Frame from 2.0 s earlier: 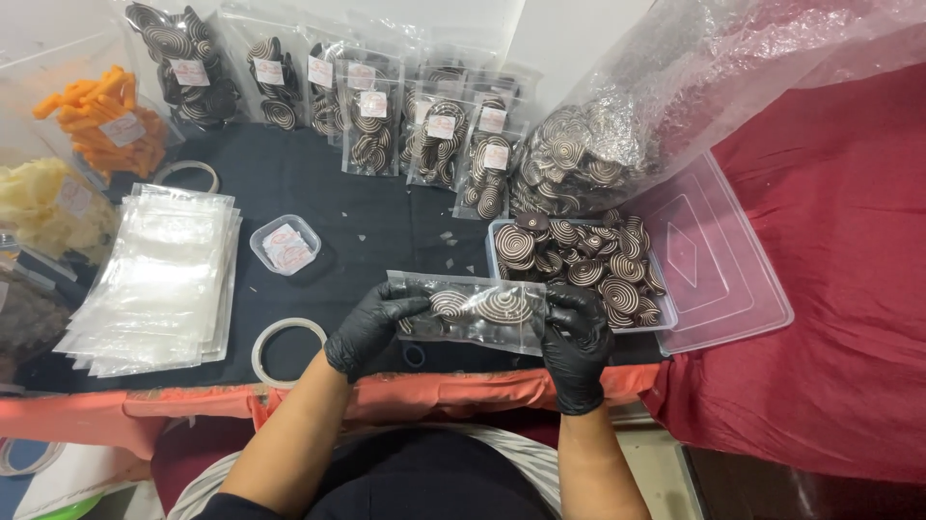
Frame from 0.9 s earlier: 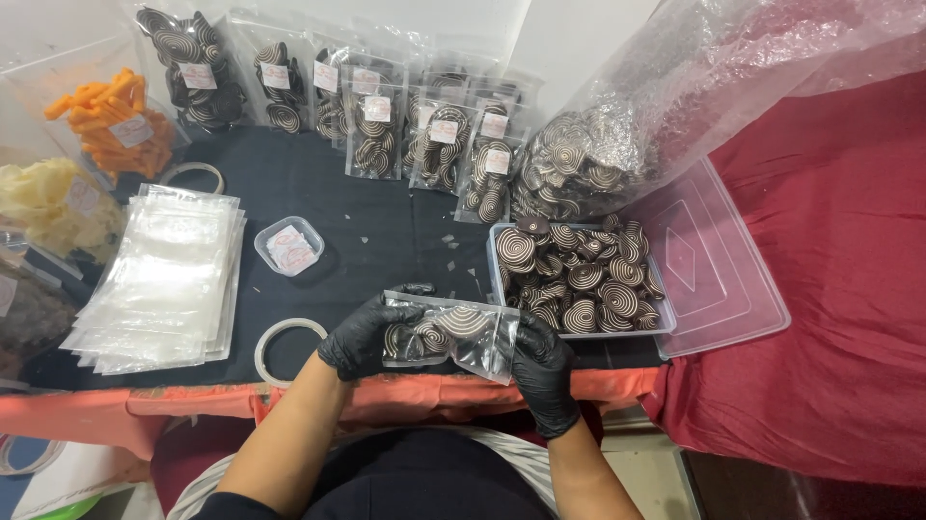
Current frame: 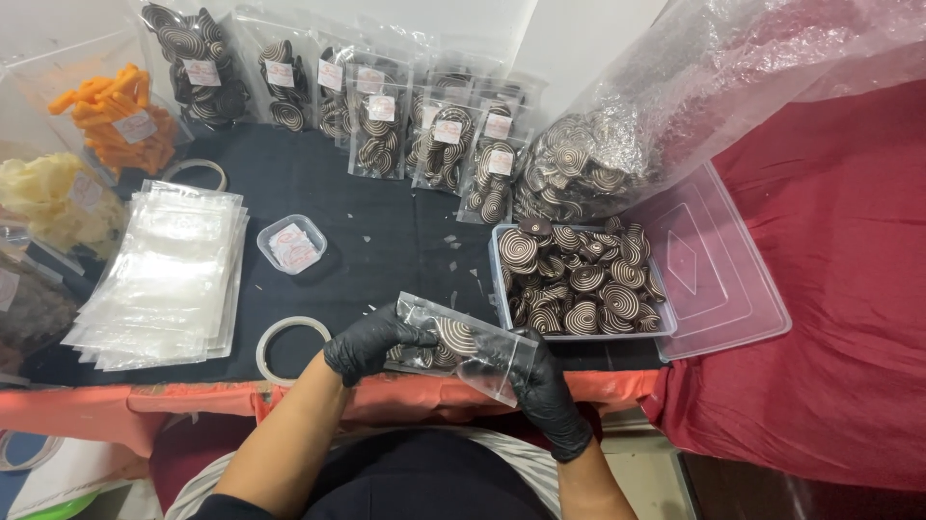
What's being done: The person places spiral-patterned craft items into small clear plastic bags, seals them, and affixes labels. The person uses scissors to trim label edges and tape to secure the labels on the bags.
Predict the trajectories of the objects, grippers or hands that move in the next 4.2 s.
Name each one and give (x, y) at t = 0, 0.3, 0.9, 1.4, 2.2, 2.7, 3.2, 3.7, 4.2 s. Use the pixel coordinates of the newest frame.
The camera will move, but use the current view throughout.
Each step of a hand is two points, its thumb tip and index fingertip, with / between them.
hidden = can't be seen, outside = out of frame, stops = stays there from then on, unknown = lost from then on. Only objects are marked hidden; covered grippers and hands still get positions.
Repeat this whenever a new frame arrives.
small clear zip bag of spiral pieces: (463, 344) (467, 344) (471, 345) (471, 348) (479, 335) (469, 326) (464, 313) (457, 304) (458, 314)
round spiral-patterned piece: (619, 300) (619, 300) (619, 300) (619, 300) (619, 300) (629, 298) (611, 294) (520, 265) (477, 309)
left hand: (441, 340)/(449, 326) (443, 330)/(453, 323) (446, 325)/(458, 325) (468, 369)/(480, 326) (449, 381)/(454, 358) (444, 369)/(444, 341) (449, 354)/(447, 329) (450, 344)/(449, 320) (451, 355)/(457, 315)
right hand: (500, 371)/(491, 345) (510, 372)/(507, 341) (501, 367)/(500, 343) (500, 352)/(493, 349) (534, 325)/(531, 315) (580, 320)/(590, 306) (624, 299)/(630, 288) (532, 274)/(549, 240) (492, 297)/(502, 291)

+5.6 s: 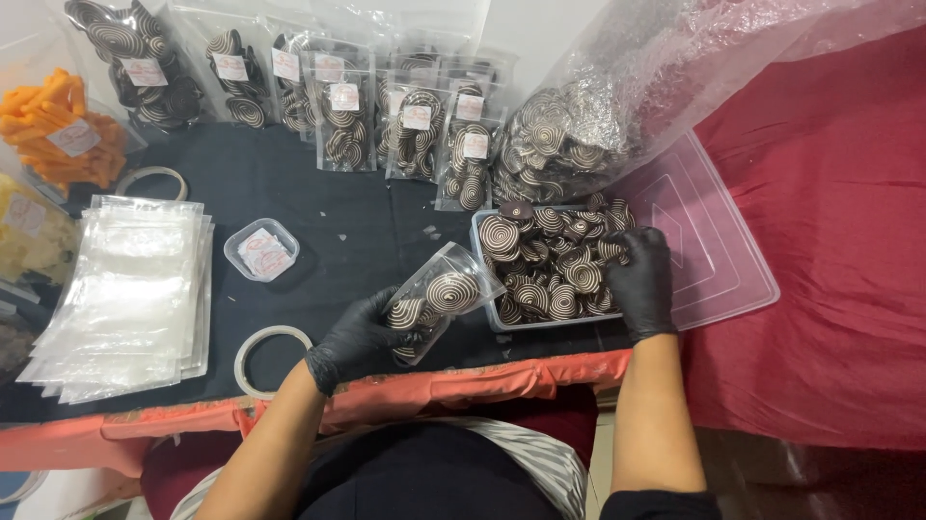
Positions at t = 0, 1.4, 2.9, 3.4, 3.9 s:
small clear zip bag of spiral pieces: (437, 302) (438, 305) (453, 336) (455, 330) (461, 344)
round spiral-patterned piece: (451, 293) (454, 298) (471, 339) (472, 330) (483, 329)
round spiral-patterned piece: (583, 276) hidden (484, 303) hidden hidden
left hand: (437, 342)/(428, 293) (435, 347)/(432, 297) (418, 386)/(422, 348) (443, 371)/(446, 318) (435, 370)/(446, 333)
right hand: (615, 262)/(605, 240) (553, 278)/(555, 277) (515, 303)/(522, 282) (482, 303)/(491, 291) (504, 300)/(500, 296)

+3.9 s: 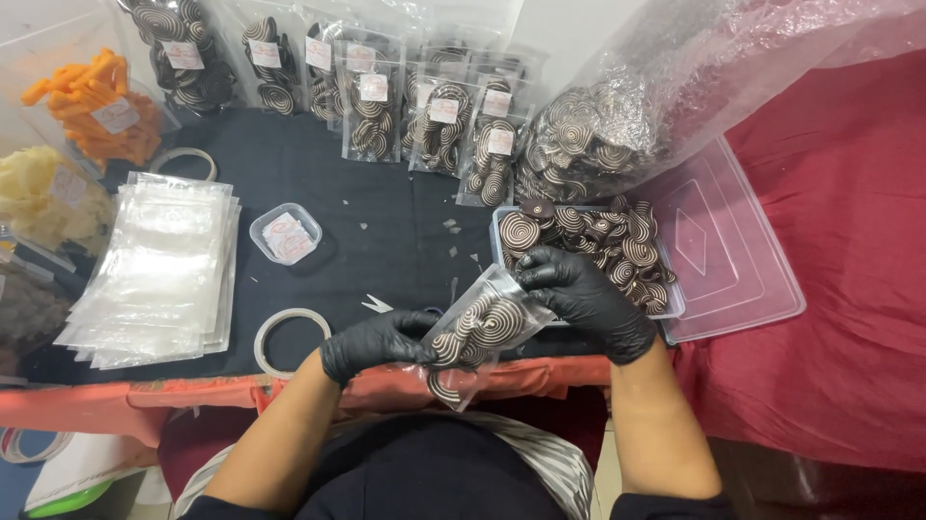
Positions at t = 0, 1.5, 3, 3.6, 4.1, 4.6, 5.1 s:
small clear zip bag of spiral pieces: (476, 335) (430, 350) (434, 345) (424, 356) (416, 344) (438, 251) (434, 241)
round spiral-patterned piece: (499, 321) (440, 329) hidden hidden hidden hidden hidden
left hand: (449, 359)/(461, 324) (441, 291)/(444, 288) (432, 300)/(427, 300) (428, 309)/(426, 303) (415, 295)/(409, 289) (422, 323)/(394, 274) (427, 342)/(422, 296)
right hand: (522, 294)/(518, 290) (449, 305)/(443, 290) (453, 309)/(456, 301) (439, 310)/(444, 314) (470, 322)/(473, 322) (490, 209)/(496, 206) (463, 192)/(468, 203)

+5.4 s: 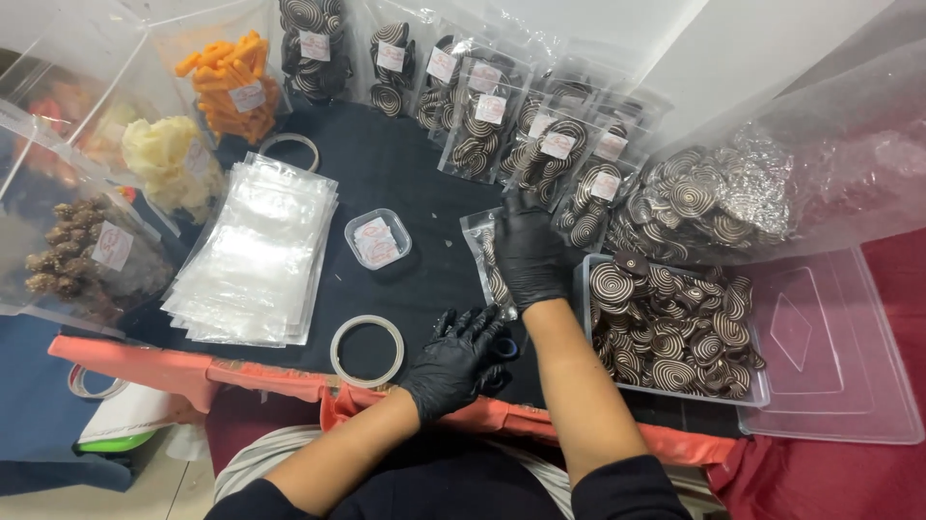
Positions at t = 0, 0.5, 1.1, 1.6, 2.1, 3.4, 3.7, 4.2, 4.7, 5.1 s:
small white paper label with red writing: hidden hidden (481, 250) (446, 298) stops
thin white tape roll: (366, 351) (366, 351) (366, 351) (366, 351) (366, 351) (455, 390) (474, 393) (479, 398) (489, 399) (492, 394)
left hand: (500, 371)/(504, 322) (497, 369)/(492, 326) (500, 372)/(500, 330) (428, 409)/(442, 395) (365, 380)/(374, 373) (422, 397)/(431, 377) (473, 390)/(478, 395) (467, 407)/(474, 405) (480, 404)/(492, 410) (494, 402)/(500, 387)
right hand: (496, 212)/(503, 192) (396, 242)/(394, 235) (496, 254)/(499, 245) (456, 286)/(455, 276) (461, 290)/(465, 285) (489, 404)/(481, 383) (487, 408)/(484, 386) (489, 411)/(488, 388) (498, 406)/(491, 394) (523, 380)/(518, 379)

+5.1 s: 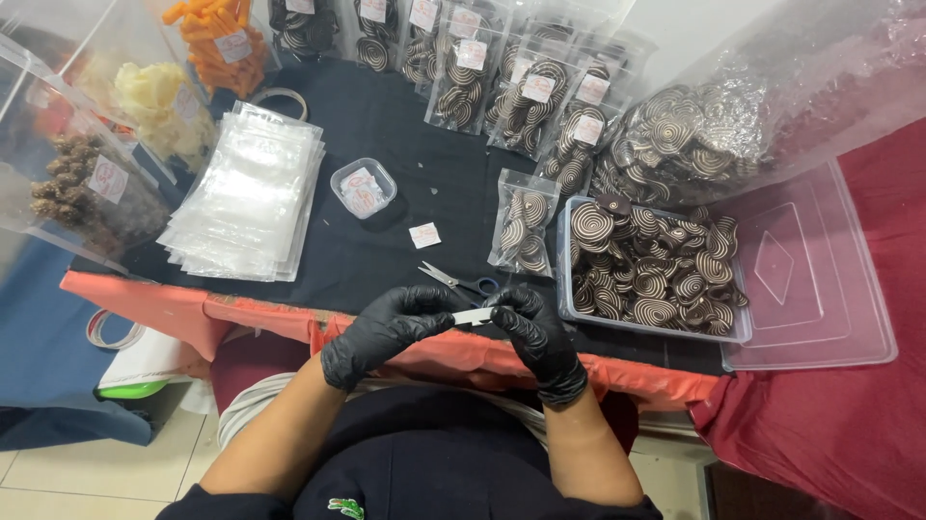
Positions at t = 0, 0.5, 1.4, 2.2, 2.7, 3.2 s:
thin white tape roll: (463, 316) (469, 325) (494, 319) (460, 342) (464, 346) (450, 352)
left hand: (460, 317)/(467, 305) (445, 339)/(452, 324) (487, 323)/(495, 318) (436, 333)/(436, 331) (438, 337)/(448, 340) (427, 343)/(429, 352)
right hand: (493, 303)/(489, 304) (500, 309)/(492, 310) (486, 314)/(487, 306) (482, 350)/(473, 345) (493, 347)/(480, 355) (485, 361)/(471, 353)

